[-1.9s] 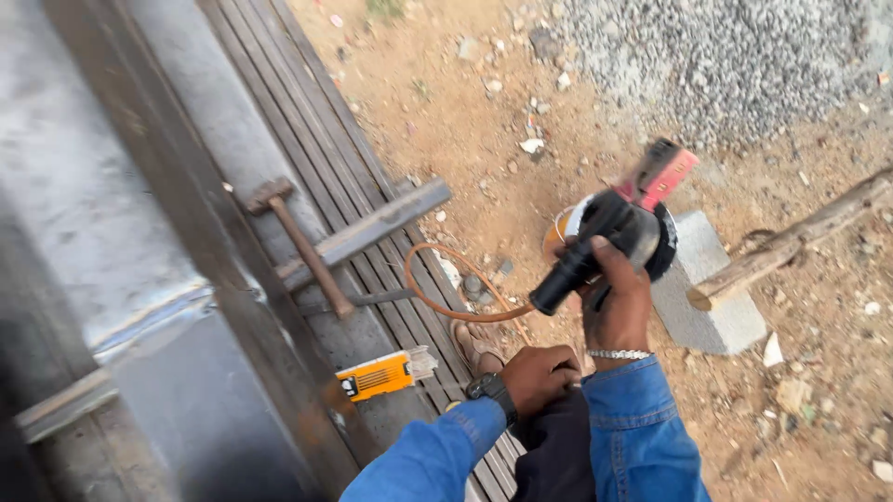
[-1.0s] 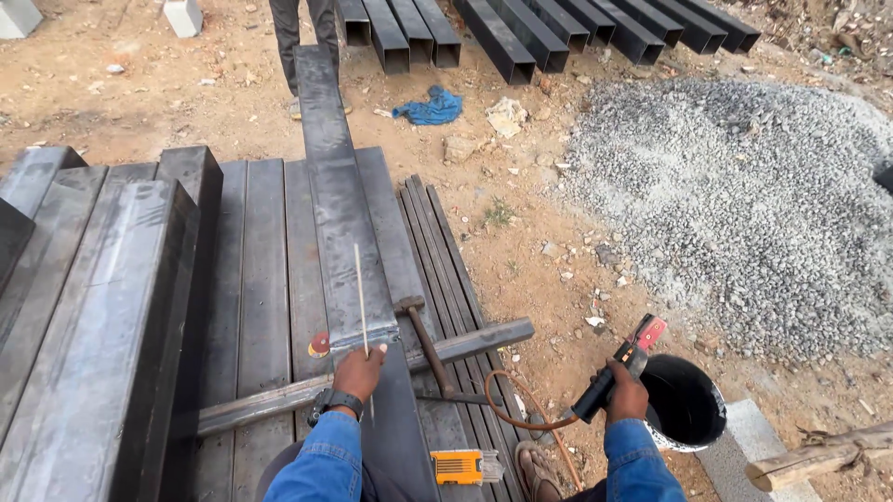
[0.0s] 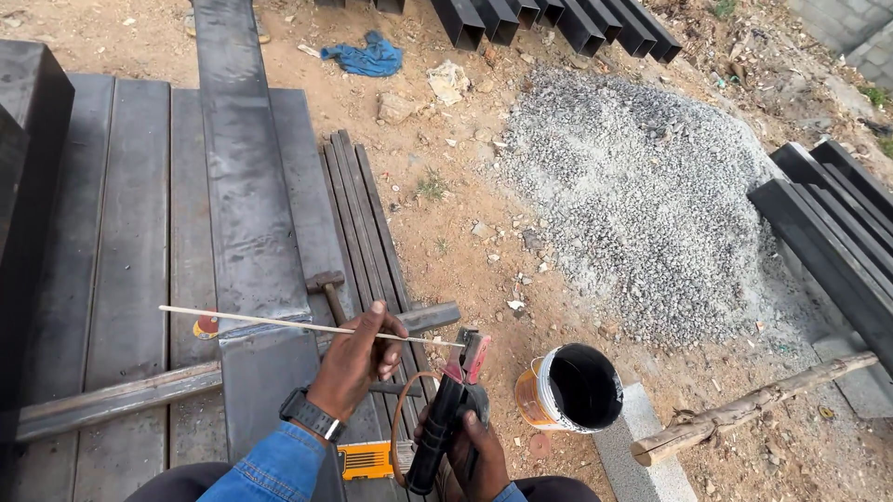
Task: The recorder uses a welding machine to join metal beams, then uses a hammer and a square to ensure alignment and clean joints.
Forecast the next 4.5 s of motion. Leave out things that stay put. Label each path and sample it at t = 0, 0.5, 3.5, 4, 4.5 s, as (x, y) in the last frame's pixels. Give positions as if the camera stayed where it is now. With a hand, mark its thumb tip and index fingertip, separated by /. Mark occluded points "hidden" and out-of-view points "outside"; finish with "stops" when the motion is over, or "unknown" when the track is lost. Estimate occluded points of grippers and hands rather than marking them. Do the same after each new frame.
red and black electrode holder: (449, 404) (449, 408) hidden hidden (502, 382)
thin welding rod: (310, 326) (294, 330) (410, 341) (400, 328) hidden
left hand: (371, 303)/(397, 336) (387, 315)/(404, 343) (390, 348)/(362, 343) (400, 333)/(376, 330) (390, 326)/(369, 307)

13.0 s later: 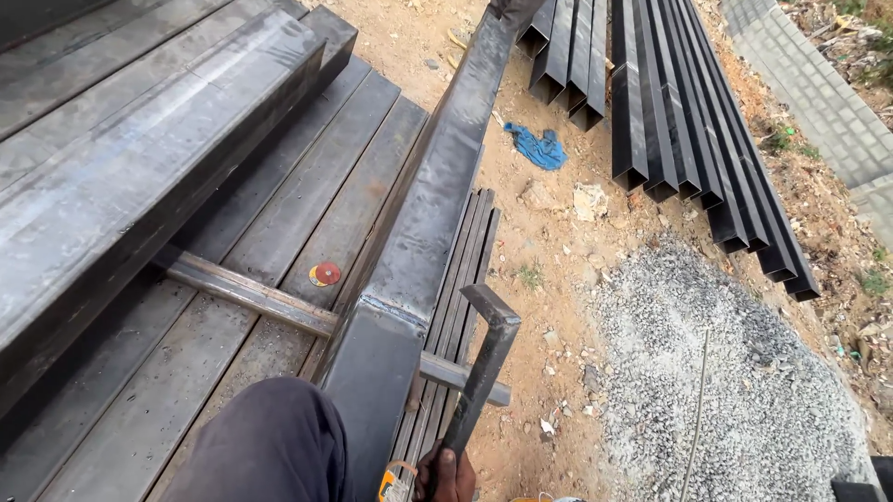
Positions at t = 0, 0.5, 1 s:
L-shaped metal square: (484, 368) (448, 372) (464, 369)
right hand: (449, 447)/(430, 461) (428, 446)/(412, 461) (436, 440)/(421, 447)

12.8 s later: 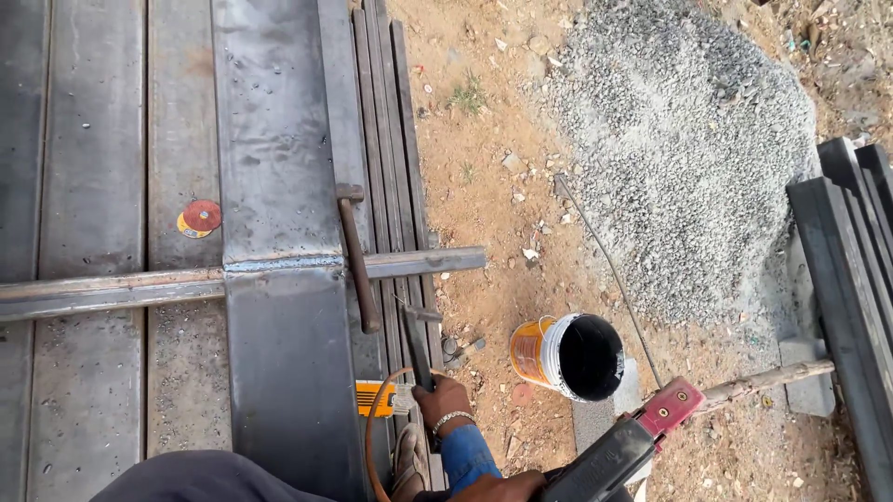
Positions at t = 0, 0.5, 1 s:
L-shaped metal square: (416, 343) (361, 245) (356, 277)
right hand: (410, 391)/(424, 386) (371, 286)/(382, 269) (441, 356)/(436, 347)

